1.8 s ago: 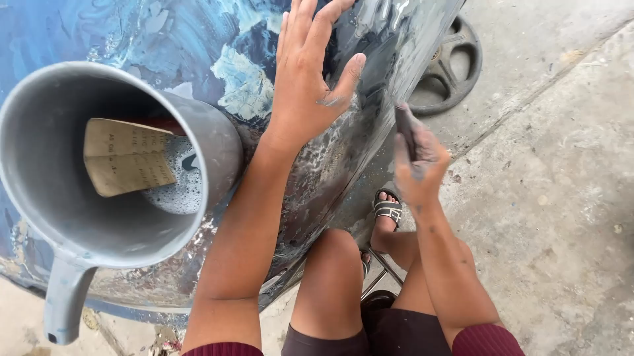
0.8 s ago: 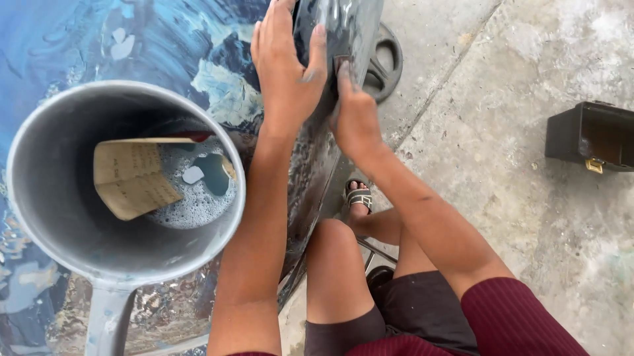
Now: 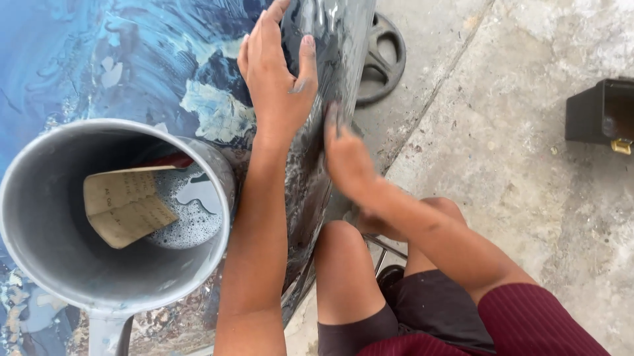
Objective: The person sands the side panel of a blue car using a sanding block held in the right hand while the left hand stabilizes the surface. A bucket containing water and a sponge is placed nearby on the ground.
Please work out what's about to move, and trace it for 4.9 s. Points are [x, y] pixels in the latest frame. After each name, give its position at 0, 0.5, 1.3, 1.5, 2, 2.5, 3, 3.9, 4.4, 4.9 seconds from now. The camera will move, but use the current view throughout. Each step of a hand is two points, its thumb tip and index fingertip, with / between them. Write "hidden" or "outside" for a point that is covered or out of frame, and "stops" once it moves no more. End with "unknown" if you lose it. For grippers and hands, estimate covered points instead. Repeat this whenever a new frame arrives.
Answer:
dark reddish-brown sanding block: [331, 119] [334, 125] [344, 101] [332, 135] [347, 95] [322, 154] [329, 138] [334, 130] [335, 119] [337, 84]
left hand: [302, 41]/[290, 4] [320, 54]/[302, 10] [322, 58]/[305, 13] [324, 58]/[306, 12] [323, 60]/[308, 14] [323, 60]/[307, 14] [323, 62]/[305, 18] [324, 62]/[301, 17] [323, 63]/[309, 16] [320, 61]/[305, 19]
right hand: [344, 149]/[335, 107] [351, 157]/[338, 114] [351, 140]/[345, 98] [346, 161]/[335, 130] [350, 136]/[354, 87] [342, 179]/[326, 149] [333, 172]/[332, 131] [339, 173]/[335, 131] [343, 149]/[339, 114] [339, 116]/[338, 79]

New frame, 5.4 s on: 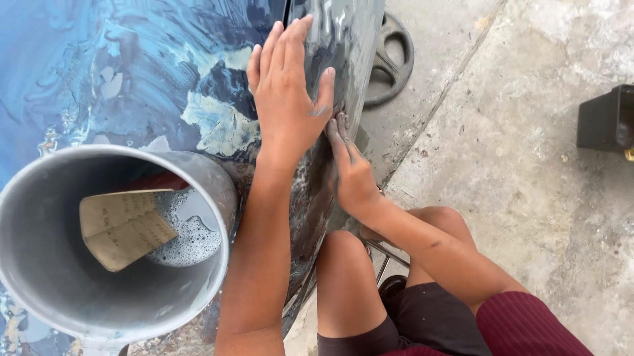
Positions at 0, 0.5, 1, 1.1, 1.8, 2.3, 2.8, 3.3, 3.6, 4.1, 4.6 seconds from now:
dark reddish-brown sanding block: [335, 127] [341, 91] [336, 58] [326, 122] [329, 99] [333, 135] [348, 80] [339, 118] [330, 127] [343, 75] [343, 84]
left hand: [324, 68]/[310, 24] [323, 64]/[310, 19] [315, 50]/[300, 10] [309, 47]/[294, 9] [297, 53]/[290, 19] [297, 53]/[288, 19] [304, 49]/[284, 8] [309, 45]/[281, 3] [309, 49]/[283, 6] [307, 48]/[277, 4] [311, 49]/[283, 4]
right hand: [340, 162]/[335, 123] [346, 125]/[336, 84] [341, 92]/[336, 56] [332, 148]/[321, 107] [335, 128]/[326, 91] [316, 131]/[339, 145] [340, 69]/[347, 100] [330, 107]/[340, 130] [321, 116]/[331, 131] [333, 64]/[341, 93] [335, 81]/[344, 105]

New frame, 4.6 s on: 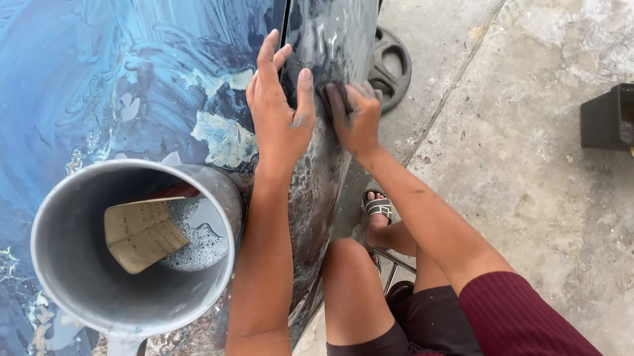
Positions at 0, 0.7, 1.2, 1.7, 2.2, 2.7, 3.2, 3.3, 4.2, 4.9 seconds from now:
dark reddish-brown sanding block: [337, 100] [352, 114] [357, 105] [348, 137] [339, 102] [311, 112] [303, 124] [303, 102] [328, 82] [330, 120]
left hand: [305, 71]/[278, 35] [304, 72]/[275, 36] [307, 71]/[279, 35] [307, 70]/[279, 33] [306, 72]/[280, 37] [245, 62]/[237, 32] [233, 64]/[230, 33] [244, 62]/[240, 33] [256, 61]/[251, 32] [260, 60]/[255, 32]
right hand: [330, 98]/[339, 119] [344, 105]/[347, 126] [349, 96]/[360, 125] [342, 128]/[339, 149] [330, 91]/[338, 116] [295, 104]/[319, 113] [287, 115]/[302, 120] [289, 97]/[307, 107] [314, 72]/[330, 96] [322, 100]/[335, 121]

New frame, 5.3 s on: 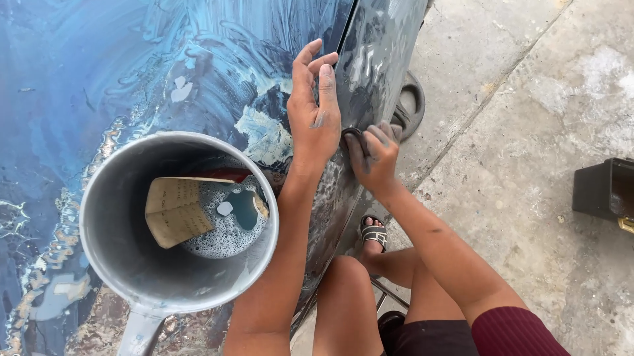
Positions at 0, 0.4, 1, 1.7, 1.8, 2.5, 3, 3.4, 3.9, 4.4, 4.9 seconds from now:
dark reddish-brown sanding block: [357, 143] [373, 118] [402, 184] [390, 192] [391, 192] [382, 194] [376, 183] [370, 189] stops
left hand: [324, 70]/[322, 44] [325, 73]/[320, 46] [361, 157]/[362, 90] [357, 148]/[369, 86] [358, 150]/[368, 85] [360, 136]/[357, 73] [357, 140]/[355, 76] [346, 144]/[362, 81] [355, 144]/[365, 83] [360, 143]/[365, 85] [372, 159]/[361, 85]
right hand: [351, 134]/[359, 152] [367, 108]/[370, 132] [408, 167]/[396, 184] [401, 174]/[385, 175] [403, 173]/[389, 175] [390, 176]/[388, 196] [377, 178]/[374, 166] [371, 183]/[367, 172] stops

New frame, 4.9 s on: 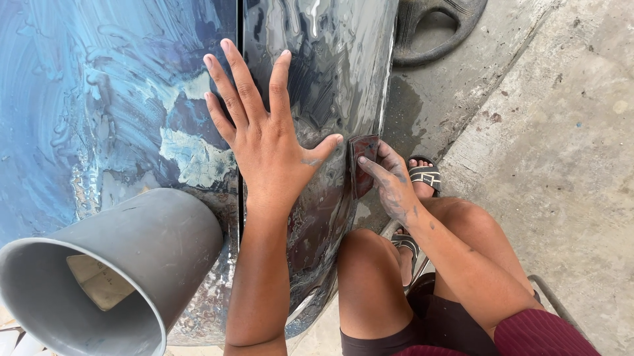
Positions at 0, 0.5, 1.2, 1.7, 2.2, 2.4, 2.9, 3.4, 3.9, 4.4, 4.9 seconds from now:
dark reddish-brown sanding block: [364, 165] [363, 167] [363, 167] [364, 167] [358, 176] [365, 181] [330, 163] [329, 96] [313, 137] [317, 83] [325, 69]
left hand: [344, 137]/[286, 54] [338, 115]/[283, 53] [309, 125]/[275, 58] [315, 116]/[273, 55] [302, 128]/[267, 59] [308, 115]/[273, 52] [278, 123]/[255, 60] [268, 110]/[235, 51] [259, 105]/[218, 46] [259, 107]/[208, 52] [257, 106]/[208, 54]
right hand: [362, 158]/[356, 145] [362, 159]/[358, 145] [363, 161]/[359, 146] [363, 161]/[359, 146] [355, 163]/[348, 157] [359, 167]/[354, 163] [311, 160]/[326, 168] [309, 84]/[317, 88] [300, 126]/[329, 150] [297, 68]/[332, 98] [303, 57]/[340, 86]

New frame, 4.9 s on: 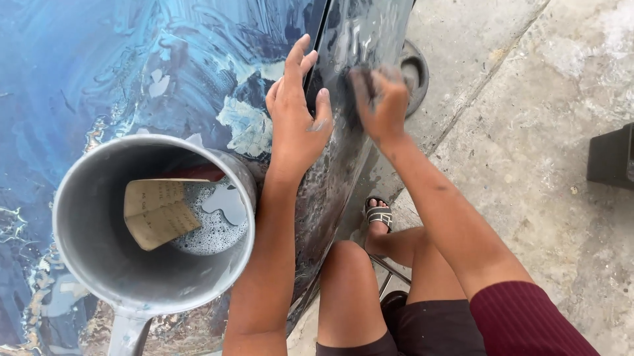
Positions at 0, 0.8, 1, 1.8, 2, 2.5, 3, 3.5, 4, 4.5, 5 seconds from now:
dark reddish-brown sanding block: [364, 86] [343, 135] [358, 90] [361, 83] [347, 119] [348, 102] [345, 79] [332, 114] [355, 109] [373, 101] [366, 121]
left hand: [319, 96]/[308, 43] [319, 93]/[309, 40] [319, 94]/[308, 43] [319, 86]/[309, 41] [317, 91]/[310, 39] [304, 75]/[290, 32] [297, 71]/[281, 32] [296, 71]/[280, 32] [323, 81]/[316, 43] [340, 94]/[338, 56] [341, 95]/[340, 55]
right hand: [353, 72]/[368, 102] [333, 121]/[350, 139] [348, 77]/[363, 106] [354, 68]/[369, 94] [338, 108]/[354, 125] [336, 90]/[357, 113] [335, 69]/[355, 93] [320, 112]/[325, 113] [347, 93]/[363, 121] [371, 86]/[376, 111] [360, 106]/[367, 126]

